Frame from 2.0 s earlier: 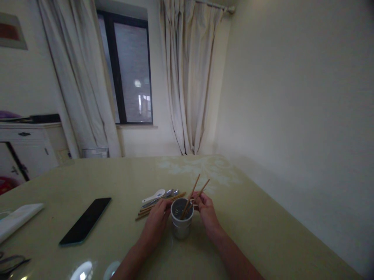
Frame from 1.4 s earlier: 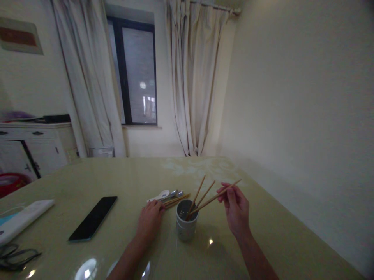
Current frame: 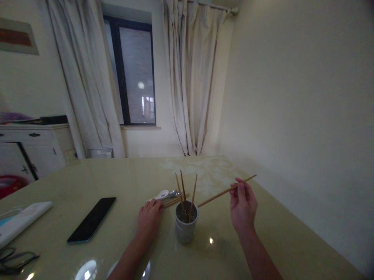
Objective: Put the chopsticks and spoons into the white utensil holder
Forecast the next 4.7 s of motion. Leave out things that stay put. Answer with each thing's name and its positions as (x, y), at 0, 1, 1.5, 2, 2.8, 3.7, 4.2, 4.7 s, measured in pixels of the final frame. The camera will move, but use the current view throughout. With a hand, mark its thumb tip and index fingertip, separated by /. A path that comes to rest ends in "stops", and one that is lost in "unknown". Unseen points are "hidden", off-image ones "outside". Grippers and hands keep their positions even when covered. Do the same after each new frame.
small metal spoon: (175, 196) (175, 196) (175, 196) (175, 196) hidden (196, 198) (223, 194) (209, 202)
wooden chopstick: (174, 201) (203, 193) (215, 194) (204, 210) hidden hidden hidden hidden
wooden chopstick: hidden (171, 204) (171, 204) (197, 200) (219, 194) (199, 201) stops
left hand: (161, 208)/(163, 208) (164, 205)/(169, 204) (162, 207)/(163, 209) (180, 213)/(184, 214) (161, 207)/(162, 209) (178, 209)/(179, 213) (164, 204)/(170, 201) (154, 209)/(161, 202)
right hand: (240, 184)/(237, 181) (216, 186)/(217, 185) (223, 188)/(217, 184) (191, 202)/(190, 205) (225, 188)/(221, 180) (197, 198)/(198, 199) (242, 184)/(240, 186) (227, 189)/(223, 186)

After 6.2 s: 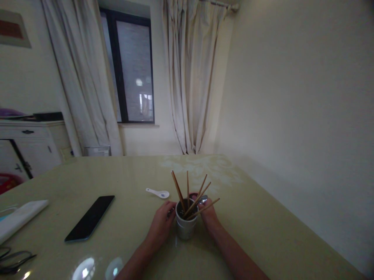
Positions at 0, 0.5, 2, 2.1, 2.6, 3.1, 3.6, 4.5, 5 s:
white utensil holder: (186, 221) (187, 217) (188, 211) (188, 211) (188, 211) (186, 209) (184, 212) (183, 210) (205, 191)
white ceramic spoon: (158, 193) (158, 193) (149, 182) (148, 183) (192, 187) (218, 177) stops
large metal spoon: (190, 198) (250, 184) (181, 194) stops
left hand: (178, 208)/(182, 206) (193, 237)/(191, 204) (144, 193)/(147, 193) (146, 195)/(148, 193) (172, 208)/(162, 196) (189, 216)/(172, 191) (188, 217)/(178, 189) (186, 219)/(179, 193) (177, 219)/(176, 200)
right hand: (193, 195)/(190, 195) (265, 185)/(268, 187) (189, 178)/(191, 186) (181, 182)/(186, 187) (196, 178)/(193, 181) (193, 182)/(194, 185) (198, 189)/(196, 183) (178, 223)/(179, 194) (199, 193)/(206, 184)

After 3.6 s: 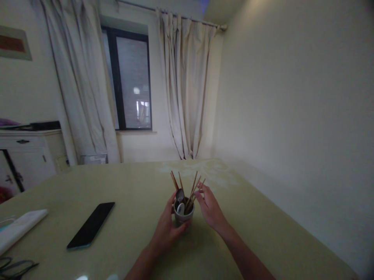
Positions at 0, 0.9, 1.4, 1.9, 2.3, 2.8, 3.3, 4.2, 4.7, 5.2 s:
white utensil holder: (183, 215) (182, 213) (202, 194) (218, 188) (217, 188) (217, 188) (217, 188) (199, 196) (175, 228) (175, 227)
bunch of wooden chopsticks: (188, 192) (188, 192) (188, 192) (188, 192) (188, 192) (188, 192) (188, 192) (188, 192) (181, 199) (188, 205)
left hand: (187, 220)/(177, 193) (185, 222)/(178, 197) (176, 224)/(175, 205) (175, 224)/(175, 208) (181, 235)/(189, 227) (183, 238)/(189, 231) (173, 216)/(178, 209) (173, 207)/(174, 200) (171, 174)/(174, 175) (193, 178)/(189, 181)
right hand: (196, 192)/(194, 186) (177, 226)/(178, 198) (197, 196)/(203, 188) (210, 187)/(226, 182) (171, 221)/(167, 209) (170, 231)/(163, 221) (214, 185)/(231, 187) (194, 198)/(199, 187) (173, 240)/(170, 209) (172, 238)/(170, 212)

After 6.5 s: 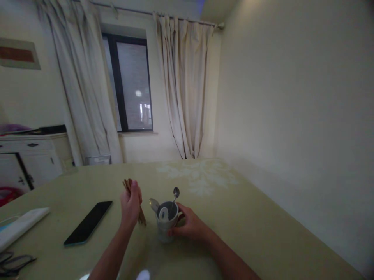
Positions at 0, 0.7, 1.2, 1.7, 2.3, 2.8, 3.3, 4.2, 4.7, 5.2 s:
white utensil holder: (167, 223) (171, 219) (178, 218) (178, 218) (181, 218) (180, 219) (181, 220) stops
small metal spoon: (175, 197) (175, 197) (175, 197) (175, 197) (175, 197) (189, 194) (189, 196) (181, 195) (186, 198) (149, 193)
bunch of wooden chopsticks: (135, 202) (148, 200) (155, 201) (157, 204) (155, 204) stops
left hand: (135, 180)/(136, 196) (147, 205)/(146, 209) (157, 214)/(156, 201) (155, 212)/(159, 203) (154, 214)/(144, 203) (156, 210)/(155, 202) unknown
right hand: (167, 237)/(166, 208) (169, 233)/(172, 203) (177, 235)/(176, 205) (177, 236)/(175, 205) (180, 239)/(175, 207) (189, 209)/(184, 195) (191, 191)/(187, 196) (189, 192)/(190, 193) (183, 197)/(183, 199) (192, 190)/(181, 201)

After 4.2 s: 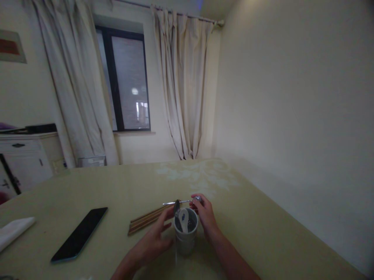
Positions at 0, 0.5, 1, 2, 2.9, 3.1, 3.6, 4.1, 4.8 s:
small metal spoon: (183, 201) (187, 204) (147, 198) (152, 208) (155, 211) stops
large metal spoon: (177, 208) (177, 208) (177, 208) (196, 187) (164, 205) (152, 196) (143, 206) (143, 207) (145, 210)
left hand: (174, 238)/(177, 206) (164, 216)/(173, 214) (137, 207)/(141, 206) (139, 211)/(145, 209) (162, 204)/(165, 209) (142, 199)/(146, 205) (129, 206)/(133, 213) (129, 210)/(129, 211) (138, 211)/(139, 213)
right hand: (190, 198)/(191, 198) (184, 203)/(184, 204) (194, 196)/(183, 208) (215, 187)/(204, 181) (192, 201)/(182, 193) (197, 200)/(183, 202) (194, 205)/(186, 216) (187, 214)/(182, 216) (187, 215)/(180, 216)

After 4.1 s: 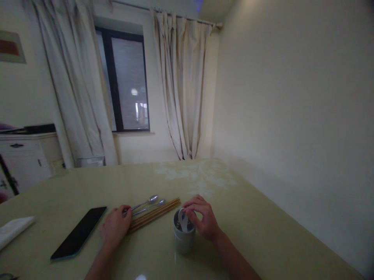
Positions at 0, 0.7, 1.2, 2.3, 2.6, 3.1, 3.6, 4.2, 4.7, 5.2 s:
white ceramic spoon: (183, 220) (183, 220) (183, 220) (189, 209) (198, 196) (197, 198) (196, 197) (181, 202) (168, 200) (141, 201)
large metal spoon: (142, 205) (145, 207) (148, 207) (154, 206) stops
left hand: (129, 209)/(129, 210) (137, 210)/(138, 211) (139, 210)/(140, 213) (157, 215)/(157, 214) (157, 215)/(159, 211) (158, 215)/(162, 211) (158, 215)/(158, 214) (165, 212)/(169, 203) (154, 199)/(155, 200) (126, 202)/(128, 205)
right hand: (185, 211)/(181, 213) (185, 212)/(178, 213) (186, 211)/(180, 215) (195, 194)/(194, 193) (202, 189)/(203, 189) (199, 194)/(200, 194) (201, 195)/(203, 195) (190, 199)/(190, 198) (186, 197)/(185, 195) (189, 195)/(186, 197)

